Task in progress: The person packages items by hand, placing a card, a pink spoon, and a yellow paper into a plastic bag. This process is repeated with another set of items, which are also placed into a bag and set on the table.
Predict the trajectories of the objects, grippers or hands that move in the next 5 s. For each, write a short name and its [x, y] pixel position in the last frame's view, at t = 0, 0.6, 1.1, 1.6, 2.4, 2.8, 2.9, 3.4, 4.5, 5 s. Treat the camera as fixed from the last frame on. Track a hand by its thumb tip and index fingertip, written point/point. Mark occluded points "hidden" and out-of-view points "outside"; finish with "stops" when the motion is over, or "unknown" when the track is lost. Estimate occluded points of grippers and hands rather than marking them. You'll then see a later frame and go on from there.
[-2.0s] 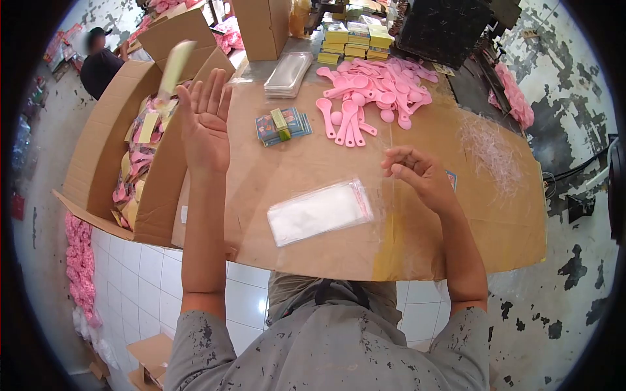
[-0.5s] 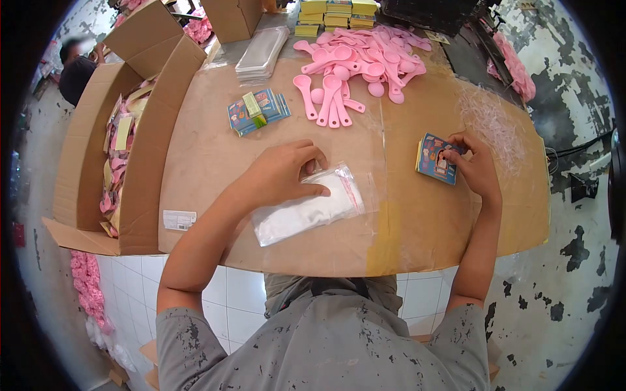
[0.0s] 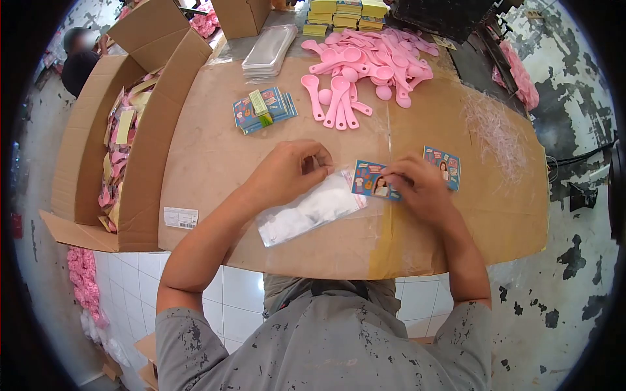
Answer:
blue picture card with yellow back: [378, 181] [386, 169] [394, 163] [374, 186] [324, 180] [324, 178] [326, 181] [331, 215] [324, 225] [322, 214]
clear plastic bag: [311, 205] [311, 202] [323, 199] [352, 198] [335, 183] [334, 179] [337, 180] [339, 205] [328, 208] [327, 202]
pink plastic spoon: [335, 100] [335, 100] [335, 100] [335, 100] [368, 111] [381, 138] [385, 137] [334, 207] hidden hidden
left hand: [326, 170]/[324, 165] [338, 166]/[348, 141] [346, 179]/[350, 144] [356, 196]/[365, 160] [338, 166]/[344, 154] [338, 160]/[344, 143] [339, 164]/[345, 146] [351, 186]/[363, 174] [343, 188]/[344, 147] [339, 186]/[351, 147]
right hand: [397, 174]/[394, 167] [400, 168]/[397, 148] [405, 166]/[402, 148] [391, 170]/[390, 161] [373, 117]/[371, 108] [402, 136]/[393, 127] [406, 142]/[396, 133] [370, 171]/[336, 142] [352, 159]/[349, 145] [454, 139]/[452, 137]

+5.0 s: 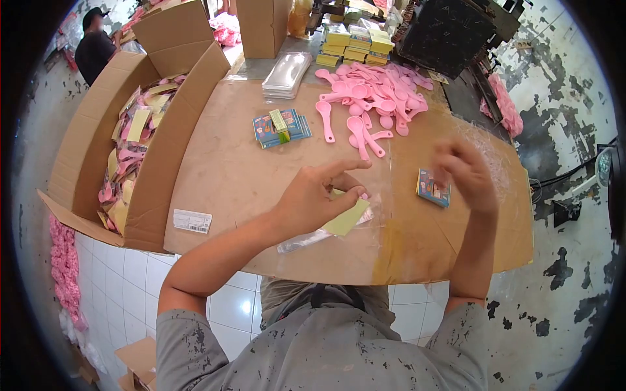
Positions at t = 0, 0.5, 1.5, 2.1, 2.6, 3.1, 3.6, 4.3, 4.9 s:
blue picture card with yellow back: [345, 215] [353, 202] [368, 194] [367, 197] [365, 188] [241, 62] hidden hidden hidden
clear plastic bag: [349, 205] [354, 195] [369, 190] [368, 194] [365, 186] [247, 59] hidden hidden hidden
pink plastic spoon: hidden [363, 181] [379, 174] [381, 178] [332, 113] [274, 48] hidden hidden hidden
blue picture card with yellow back: [434, 187] [434, 187] [434, 187] [434, 187] [434, 187] [434, 187] [437, 186] [403, 176] [389, 190]
clear plastic bag: hidden hidden [327, 221] [327, 221] [327, 221] [327, 221] [327, 219] [333, 208] [349, 204]
left hand: [356, 194]/[367, 163] [359, 177]/[365, 165] [351, 176]/[357, 165] [351, 177]/[356, 170] [350, 169]/[350, 157] [266, 94]/[276, 87] [348, 204]/[348, 186] [349, 180]/[349, 166] [360, 190]/[360, 162]
right hand: [448, 158]/[446, 157] [491, 166]/[494, 149] [386, 174]/[383, 167] [394, 181]/[387, 175] [378, 187]/[373, 167] [420, 165]/[419, 149] [442, 183]/[444, 175] [405, 180]/[404, 169] [394, 189]/[393, 171]

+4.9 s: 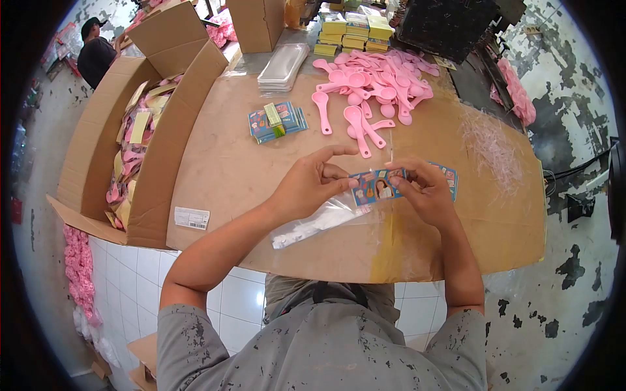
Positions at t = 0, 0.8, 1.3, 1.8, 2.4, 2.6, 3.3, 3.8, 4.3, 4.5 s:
blue picture card with yellow back: [379, 186] [332, 194] [327, 190] [323, 215] [322, 208] [325, 207] [326, 213] [325, 220] [318, 249] [296, 255]
clear plastic bag: [337, 200] [345, 191] [340, 186] [336, 205] [336, 199] [337, 199] [338, 205] [338, 210] [335, 232] [330, 230]
pink plastic spoon: hidden [357, 127] [389, 156] [368, 180] [383, 172] [383, 168] [379, 170] [372, 183] [338, 226] [326, 227]
left hand: [354, 185]/[355, 155] [350, 181]/[355, 155] [347, 177]/[350, 152] [354, 191]/[360, 173] [350, 192]/[356, 163] [354, 188]/[359, 160] [350, 195]/[358, 170] [355, 195]/[366, 171] [355, 210]/[376, 193] [345, 208]/[371, 197]
right hand: [392, 182]/[391, 163] [363, 138]/[370, 133] [407, 150]/[399, 151] [377, 159]/[369, 147] [399, 155]/[391, 153] [400, 153]/[392, 151] [391, 159]/[385, 153] [382, 166]/[370, 145] [389, 207]/[359, 177] [380, 206]/[365, 194]

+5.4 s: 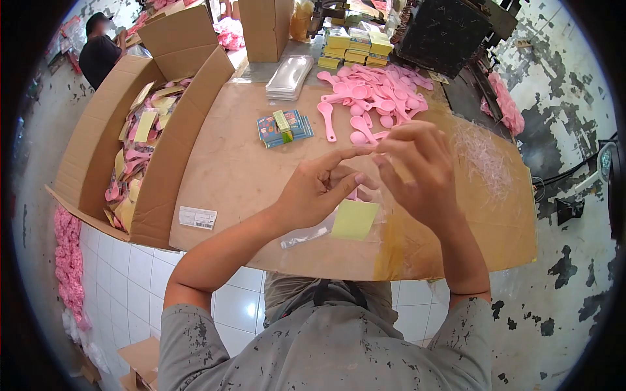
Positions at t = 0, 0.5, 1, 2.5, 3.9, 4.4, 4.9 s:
blue picture card with yellow back: [354, 220] [351, 223] [358, 213] [369, 195] [336, 123] hidden hidden
clear plastic bag: [357, 203] [356, 205] [359, 201] [369, 188] [329, 119] hidden hidden
pink plastic spoon: [353, 195] [356, 202] [350, 189] [358, 172] [306, 108] hidden hidden
blue picture card with yellow back: [446, 179] [446, 179] [446, 179] [446, 179] [446, 179] [437, 182] [395, 193]
left hand: [360, 181]/[368, 151] [362, 189]/[372, 162] [357, 167]/[364, 146] [350, 167]/[358, 157] [306, 127]/[312, 113] [345, 194]/[343, 182] [346, 186]/[345, 181]
right hand: [385, 158]/[384, 143] [402, 142]/[405, 130] [504, 171]/[507, 154] [388, 167]/[382, 161] [412, 159]/[410, 142] [438, 179]/[439, 169] [394, 193]/[390, 184]

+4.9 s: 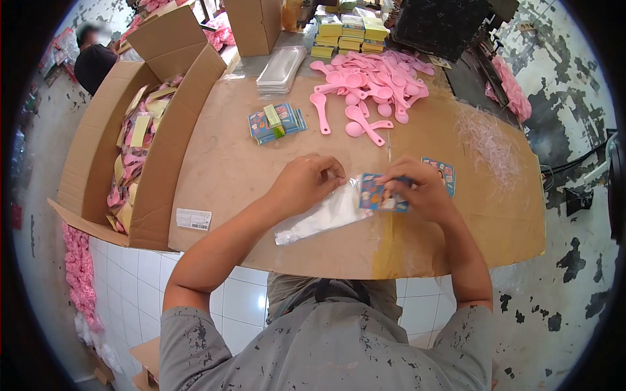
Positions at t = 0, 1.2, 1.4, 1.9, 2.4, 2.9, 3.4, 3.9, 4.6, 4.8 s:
blue picture card with yellow back: [384, 193] [340, 180] [334, 183] [321, 181] [320, 178] [325, 188] [324, 223] [324, 226] [325, 231] [326, 233]
clear plastic bag: [323, 210] [341, 187] [344, 188] [339, 179] [338, 177] [341, 183] [342, 208] [352, 195] [344, 204] [343, 209]
pink plastic spoon: [363, 124] [363, 124] [363, 124] [356, 121] [389, 142] [369, 167] [337, 210] [355, 188] [343, 197] [341, 192]
left hand: [340, 181]/[339, 176] [347, 172]/[346, 141] [348, 175]/[347, 143] [340, 168]/[340, 139] [341, 168]/[341, 139] [345, 177]/[350, 161] [354, 192]/[369, 178] [350, 194]/[365, 159] [344, 183]/[353, 148] [345, 189]/[356, 151]
right hand: [391, 188]/[387, 178] [371, 178]/[371, 162] [362, 179]/[362, 164] [372, 132]/[373, 120] [407, 138]/[399, 141] [394, 156]/[387, 153] [411, 164]/[358, 128] [385, 161]/[378, 154] [364, 160]/[363, 146] [367, 159]/[364, 146]

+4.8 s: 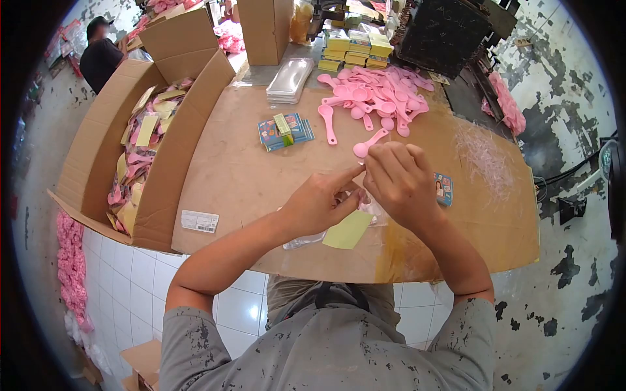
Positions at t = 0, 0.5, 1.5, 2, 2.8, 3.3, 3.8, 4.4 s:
blue picture card with yellow back: [348, 229] [353, 212] [367, 199] [368, 205] [367, 203] [365, 183] hidden hidden
clear plastic bag: [354, 212] [354, 201] [367, 193] [368, 199] [367, 199] [367, 181] hidden hidden
pink plastic spoon: [358, 194] [354, 185] [363, 175] [369, 179] [364, 177] [362, 150] hidden hidden
clear plastic bag: hidden hidden [332, 218] [332, 218] [332, 218] [332, 218] [332, 218] [339, 207]
left hand: [354, 195]/[365, 160] [353, 176]/[358, 148] [356, 176]/[363, 164] [355, 182]/[367, 172] [357, 181]/[364, 170] [342, 171]/[348, 164] [342, 179]/[340, 159] [347, 191]/[346, 180]
right hand: [376, 167]/[374, 155] [500, 161]/[501, 146] [387, 177]/[382, 171] [391, 178]/[384, 176] [387, 183]/[383, 170] [399, 181]/[394, 165] [441, 187]/[443, 172] [449, 177]/[452, 174]

